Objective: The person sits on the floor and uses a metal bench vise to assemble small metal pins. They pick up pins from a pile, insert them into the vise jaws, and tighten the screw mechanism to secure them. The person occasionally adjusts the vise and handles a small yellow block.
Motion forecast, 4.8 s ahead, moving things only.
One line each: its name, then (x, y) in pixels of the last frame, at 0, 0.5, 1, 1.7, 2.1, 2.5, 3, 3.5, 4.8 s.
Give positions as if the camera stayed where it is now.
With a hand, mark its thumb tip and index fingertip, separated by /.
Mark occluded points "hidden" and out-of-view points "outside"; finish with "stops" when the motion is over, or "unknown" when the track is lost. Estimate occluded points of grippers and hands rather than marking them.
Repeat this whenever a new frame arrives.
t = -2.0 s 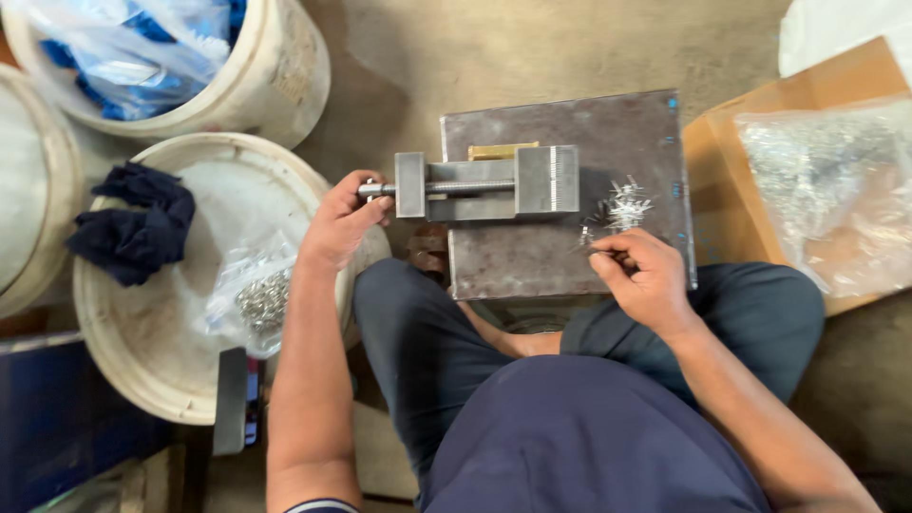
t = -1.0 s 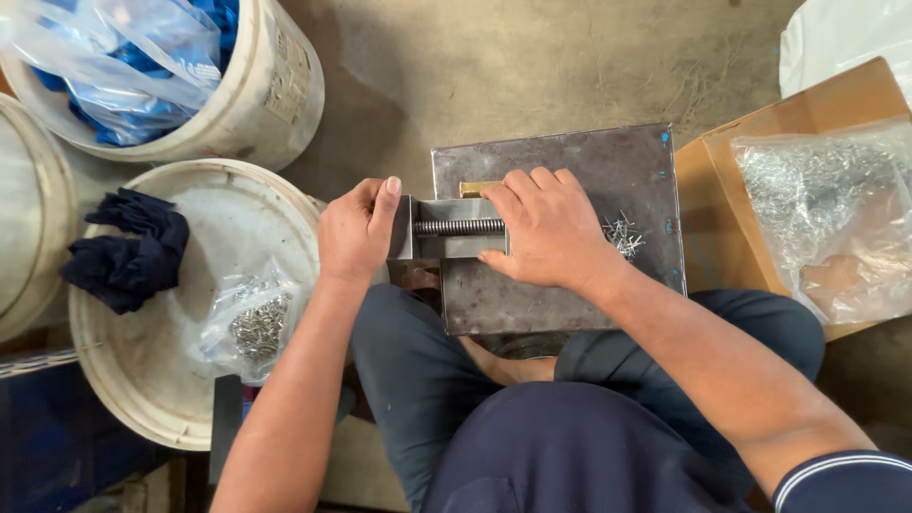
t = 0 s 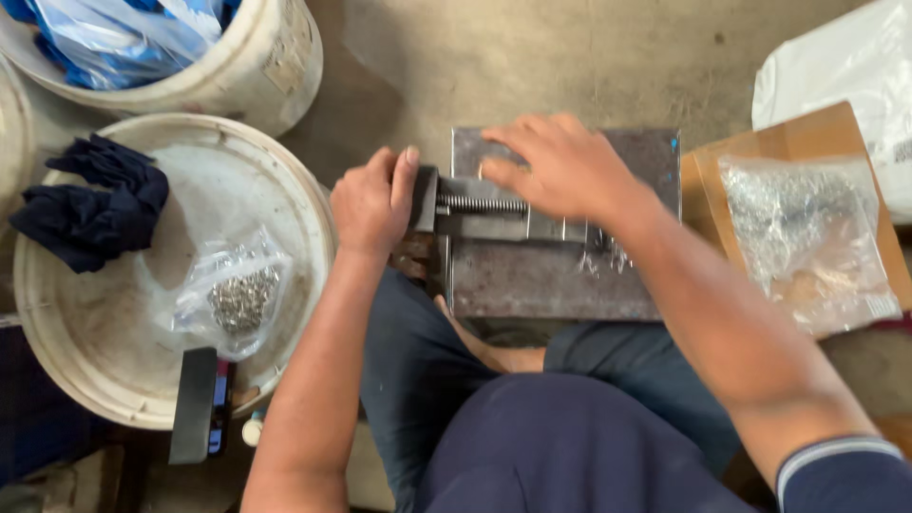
steel bench vise: (499, 207) (500, 198) (496, 190) (496, 191) (497, 190) (492, 188) (490, 187) (493, 185) (494, 181)
yellow brass bar: (510, 139) (506, 121) (629, 154) (590, 149) (586, 171) (582, 177) (581, 176) hidden hidden
left hand: (410, 149)/(396, 176) (411, 142)/(397, 157) (556, 247)/(545, 154) (551, 250)/(553, 157) (549, 250)/(553, 165) (548, 250)/(560, 156) (548, 248)/(554, 154) (549, 247)/(555, 150) (559, 245)/(554, 156)
right hand: (489, 178)/(491, 140) (483, 144)/(483, 115) (682, 73)/(665, 113) (629, 64)/(608, 120) (599, 98)/(592, 149) (598, 111)/(585, 160) (613, 108)/(601, 159) (609, 158)/(596, 204) (626, 143)/(617, 184)

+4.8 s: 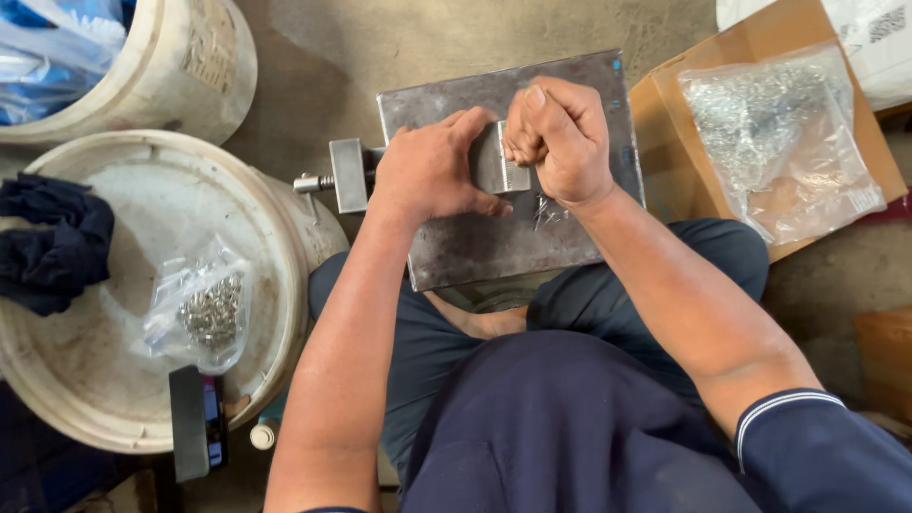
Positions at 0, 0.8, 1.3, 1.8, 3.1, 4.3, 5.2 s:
yellow brass bar: hidden hidden hidden (505, 112) (464, 132) stops
thin steel vise handle rod: (309, 200) (309, 200) (309, 200) (309, 200) (328, 195) hidden hidden
left hand: (507, 221)/(486, 129) (526, 209)/(487, 133) (528, 209)/(489, 134) (522, 208)/(471, 133) (227, 179)/(276, 156) (315, 190)/(338, 180) (319, 177)/(340, 201)
right hand: (537, 104)/(542, 148) (533, 79)/(538, 127) (503, 63)/(513, 107) (424, 89)/(448, 92) (452, 213)/(448, 105) (576, 239)/(578, 204) (569, 240)/(572, 213)

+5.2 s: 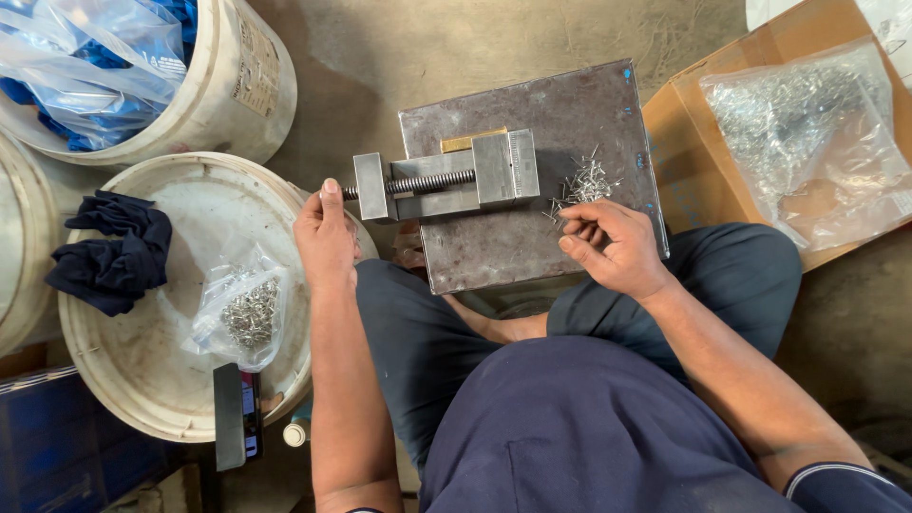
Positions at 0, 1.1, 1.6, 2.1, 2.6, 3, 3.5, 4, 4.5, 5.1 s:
steel bench vise: (447, 178) (446, 167) (450, 180) (459, 173) (457, 175) (448, 180) (452, 175) (450, 179) (477, 175) (475, 177)
left hand: (330, 181)/(349, 204) (437, 187)/(521, 204) (446, 196)/(525, 211) (449, 193)/(523, 210) (448, 191)/(520, 212) (454, 191)/(524, 200) (490, 199)/(533, 203) (495, 202)/(534, 208) (493, 188)/(542, 215) (484, 192)/(535, 216)
right hand: (565, 242)/(568, 215) (498, 247)/(473, 158) (503, 235)/(483, 149) (493, 244)/(497, 174) (488, 231)/(495, 156) (451, 223)/(443, 169) (422, 205)/(426, 186) (414, 215)/(416, 184) (340, 229)/(321, 203) (345, 228)/(335, 207)

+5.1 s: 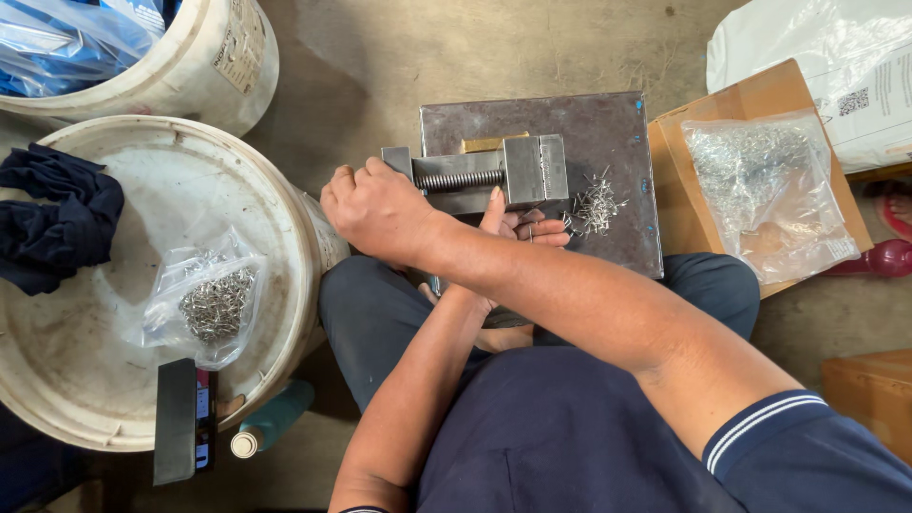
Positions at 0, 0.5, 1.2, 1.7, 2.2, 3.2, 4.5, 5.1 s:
steel bench vise: (476, 177) (473, 179) (470, 174) (471, 178) (472, 173) (472, 173) (472, 173) (405, 187)
small bunch of metal pins: (543, 167) (543, 167) (543, 167) (535, 173) (526, 242) (492, 270) (234, 285) hidden
thin steel vise handle rod: (341, 184) (341, 184) (341, 184) (341, 184) (341, 184) (341, 184) hidden (270, 195)
left hand: (491, 190)/(537, 218) (483, 185)/(542, 209) (486, 190)/(549, 215) (481, 188)/(542, 220) (476, 190)/(541, 220) (494, 230)/(508, 241) (182, 288)/(201, 282) (272, 223)/(271, 206)
right hand: (349, 210)/(339, 187) (545, 185)/(529, 106) (542, 218)/(562, 110) (534, 244)/(542, 155) (553, 284)/(573, 201) (608, 236)/(602, 225) (602, 214)/(602, 210) (546, 238)/(540, 226)

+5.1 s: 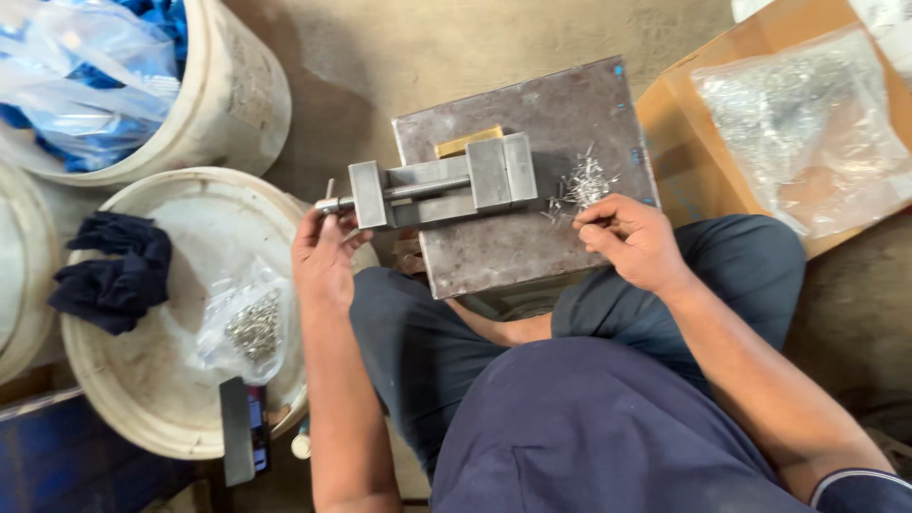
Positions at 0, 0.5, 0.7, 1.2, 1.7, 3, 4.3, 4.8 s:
steel bench vise: (443, 184) (525, 161) (522, 159) (512, 157) (509, 163) (517, 186) (486, 161) (494, 157)
thin steel vise handle rod: (329, 194) (400, 149) hidden hidden hidden (419, 285) hidden hidden
left hand: (332, 217)/(331, 202) (377, 132)/(407, 136) (388, 137)/(401, 133) (400, 186)/(393, 176) (386, 167)/(387, 158) (377, 268)/(383, 264) (388, 126)/(396, 149) (392, 125)/(399, 129)
right hand: (587, 231)/(582, 219) (655, 229)/(652, 213) (654, 231)/(653, 217) (650, 229)/(645, 217) (648, 232)/(643, 220) (642, 244)/(644, 236) (619, 242)/(616, 232) (617, 226)/(618, 218)

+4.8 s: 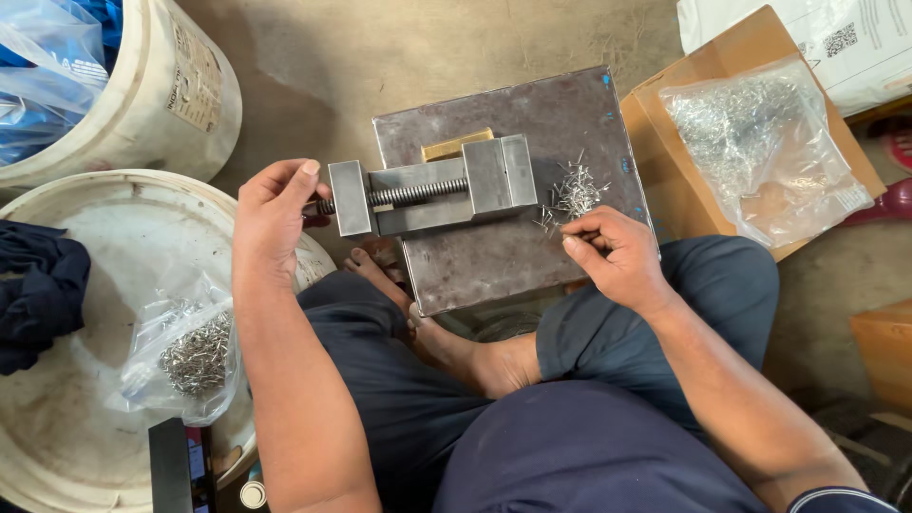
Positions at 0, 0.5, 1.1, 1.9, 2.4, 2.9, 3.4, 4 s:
single metal pin: hidden hidden hidden (539, 250) (550, 235) (524, 183) (505, 176) (507, 166)
left hand: (310, 168)/(319, 171) (233, 182)/(224, 182) (522, 251)/(521, 224) (532, 282)/(533, 247) (542, 251)/(529, 244) (543, 279)/(530, 283) (555, 288)/(546, 282) (530, 276)/(525, 280)
right hand: (570, 241)/(570, 233) (552, 245)/(549, 234) (556, 249)/(553, 235) (558, 261)/(552, 245) (563, 232)/(558, 232) (531, 178)/(537, 171) (517, 181)/(510, 169) (552, 225)/(554, 216)

